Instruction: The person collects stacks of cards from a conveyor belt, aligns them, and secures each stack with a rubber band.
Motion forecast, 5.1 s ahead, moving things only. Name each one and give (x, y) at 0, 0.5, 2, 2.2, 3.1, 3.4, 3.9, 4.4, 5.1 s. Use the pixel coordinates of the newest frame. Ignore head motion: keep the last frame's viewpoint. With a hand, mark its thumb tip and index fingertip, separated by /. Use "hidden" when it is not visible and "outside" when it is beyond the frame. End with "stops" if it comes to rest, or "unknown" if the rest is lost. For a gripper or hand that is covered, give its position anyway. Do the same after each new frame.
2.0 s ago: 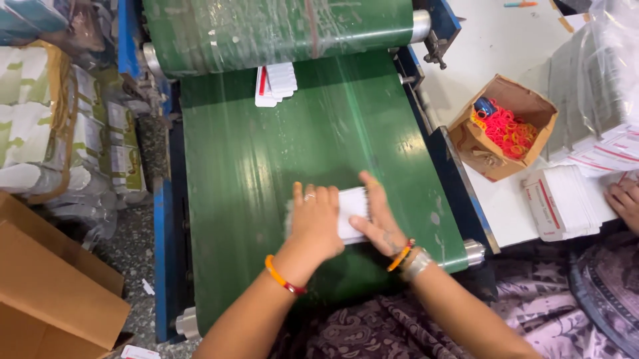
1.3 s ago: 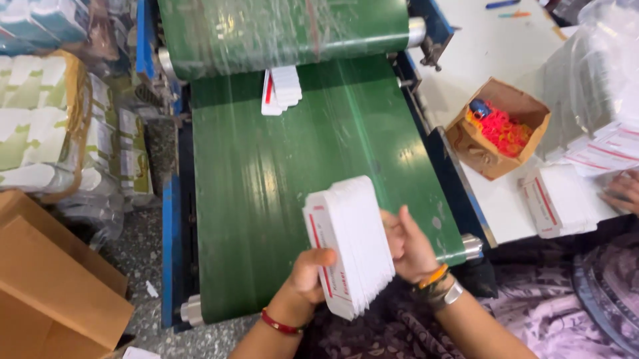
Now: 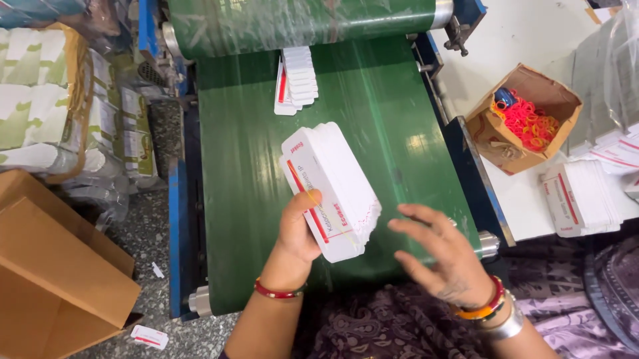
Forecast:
stack of white and red cards: (329, 191) (348, 212) (556, 208) (542, 205) stops
few loose white and red cards: (290, 90) (290, 90) (303, 120) (316, 165) (360, 204) (371, 201) (381, 206) (387, 209) (378, 215)
left hand: (319, 196)/(339, 174) (353, 238)/(336, 170) (275, 139)/(272, 141) (286, 194)/(281, 196) (356, 224)/(352, 208) (355, 221)/(353, 208) (366, 221)/(369, 205) (373, 223)/(380, 208) (372, 230)/(374, 224)
right hand: (399, 257)/(395, 224) (435, 198)/(434, 164) (524, 229)/(568, 217) (471, 212)/(487, 193) (363, 228)/(372, 196) (387, 214)/(396, 198) (392, 228)/(392, 216) (392, 232)/(394, 219) (385, 227)/(376, 212)

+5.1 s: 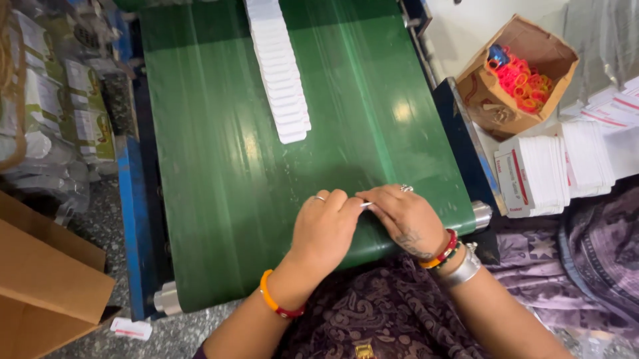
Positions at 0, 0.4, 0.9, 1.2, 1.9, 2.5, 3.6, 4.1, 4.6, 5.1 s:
few loose white and red cards: (366, 204) (359, 218) (384, 177) (387, 157) hidden hidden hidden hidden hidden hidden
thick stack of white and red cards: (280, 75) (280, 75) (280, 75) (280, 75) (293, 96) (277, 40) (267, 27) (271, 34) (277, 46) (277, 52)
left hand: (357, 211)/(359, 204) (343, 228)/(347, 219) (351, 193)/(352, 183) (287, 179)/(293, 166) (292, 120)/(294, 109) (279, 73)/(259, 53) (277, 79)/(257, 57) (277, 88)/(260, 64) (280, 97)/(265, 74) (281, 99)/(267, 75)
right hand: (370, 206)/(361, 191) (372, 218)/(367, 210) (379, 190)/(382, 166) (392, 161)/(402, 131) (330, 115)/(315, 110) (310, 63)/(308, 56) (305, 70)/(307, 61) (306, 77)/(308, 66) (312, 89)/(312, 77) (313, 91)/(313, 79)

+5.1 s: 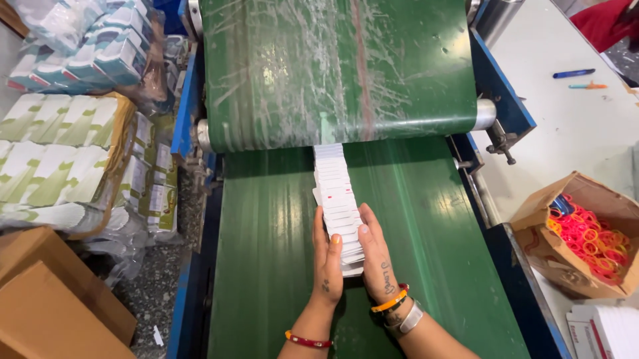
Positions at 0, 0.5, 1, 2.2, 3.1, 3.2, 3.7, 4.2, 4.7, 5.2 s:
few loose white and red cards: hidden hidden hidden hidden outside outside outside (446, 287) (357, 310) hidden
thick stack of white and red cards: (338, 211) (340, 214) (340, 227) (356, 254) outside outside outside (358, 349) outside outside
left hand: (335, 235)/(323, 207) (336, 241)/(323, 212) (320, 239)/(315, 218) (339, 241)/(336, 221) outside outside outside/(371, 337) outside/(353, 313) outside/(368, 319) outside/(364, 326)
right hand: (365, 226)/(363, 208) (367, 231)/(368, 211) (377, 231)/(359, 218) (367, 259)/(364, 236) outside outside outside (457, 302)/(447, 280) (388, 322)/(369, 305) (439, 337)/(427, 293)

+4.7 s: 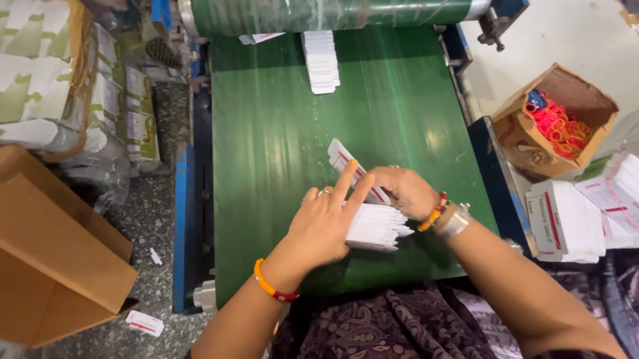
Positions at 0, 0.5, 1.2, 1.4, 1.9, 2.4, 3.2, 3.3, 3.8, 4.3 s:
thick stack of white and red cards: (364, 225) (366, 223) (373, 211) (427, 194) (428, 202) (364, 210) (363, 205) (359, 206) (360, 210) (367, 211)
small batch of white cards: (321, 62) (321, 62) (321, 62) (321, 62) (337, 62) (439, 175) hidden hidden hidden hidden
left hand: (338, 238)/(365, 184) (346, 244)/(361, 191) (298, 142)/(302, 134) (309, 96)/(316, 100) (310, 59)/(310, 72) (348, 186)/(355, 170) (365, 239)/(362, 168) (358, 239)/(360, 168) (351, 243)/(343, 191) (354, 240)/(350, 196)
right hand: (381, 196)/(365, 179) (427, 200)/(419, 170) (377, 237)/(381, 191) (421, 223)/(440, 179) (426, 227)/(443, 185) (385, 231)/(375, 184) (411, 202)/(413, 161) (400, 212)/(396, 164) (547, 136)/(548, 133) (540, 146)/(545, 146)

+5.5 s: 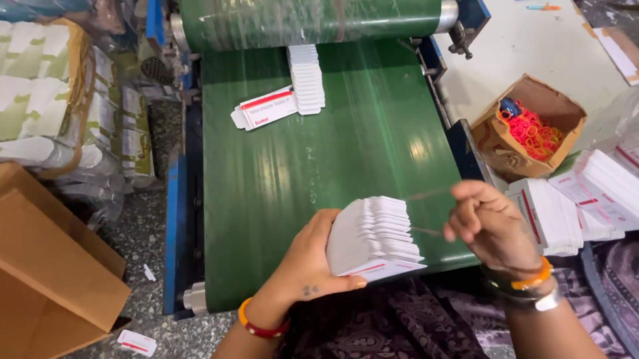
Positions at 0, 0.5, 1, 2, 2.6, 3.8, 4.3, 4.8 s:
thick stack of white and red cards: (373, 239) (363, 209) (315, 189) (346, 210) (462, 203) (559, 216) stops
few loose white and red cards: (265, 108) (265, 108) (265, 108) (265, 108) (279, 169) (406, 244) (392, 242) (374, 254)
red rubber band: (427, 211) (376, 248) hidden hidden hidden hidden hidden hidden
left hand: (364, 288)/(350, 218) (364, 254)/(337, 197) (314, 206)/(327, 176) (307, 212)/(296, 172) (244, 174)/(244, 172) (366, 233)/(367, 229) (381, 234)/(373, 249) (367, 233)/(369, 244)
right hand: (471, 212)/(468, 203) (409, 320)/(374, 264) (408, 270)/(385, 243) (366, 236)/(379, 171) (455, 245)/(473, 195) (387, 259)/(373, 236) (398, 231)/(389, 218) (380, 249)/(376, 236)

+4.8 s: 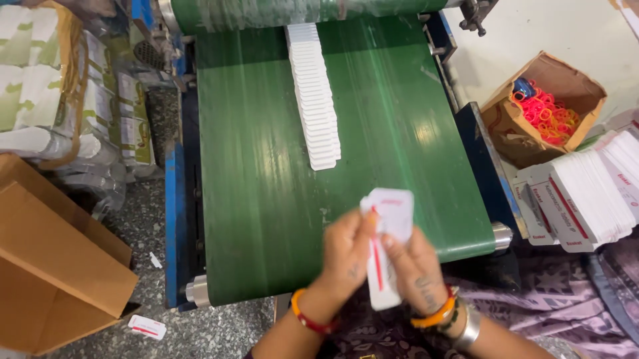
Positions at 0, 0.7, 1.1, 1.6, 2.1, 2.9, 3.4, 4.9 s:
few loose white and red cards: (386, 246) (355, 164) (346, 168) hidden hidden hidden hidden hidden
stack of white and red cards: (313, 97) (313, 97) (321, 109) (312, 83) (309, 80) (344, 177) (390, 224) (301, 170)
left hand: (376, 221)/(378, 232) (294, 160)/(306, 159) (320, 166)/(308, 145) (310, 93)/(314, 85) (286, 56)/(293, 63) (331, 175)/(323, 156) (368, 255)/(330, 166) (293, 203)/(273, 141)
right hand: (389, 237)/(385, 224) (361, 162)/(368, 137) (354, 139)/(339, 134) (341, 87)/(318, 87) (316, 41)/(295, 54) (354, 199)/(354, 163) (368, 242)/(378, 188) (328, 193)/(315, 143)

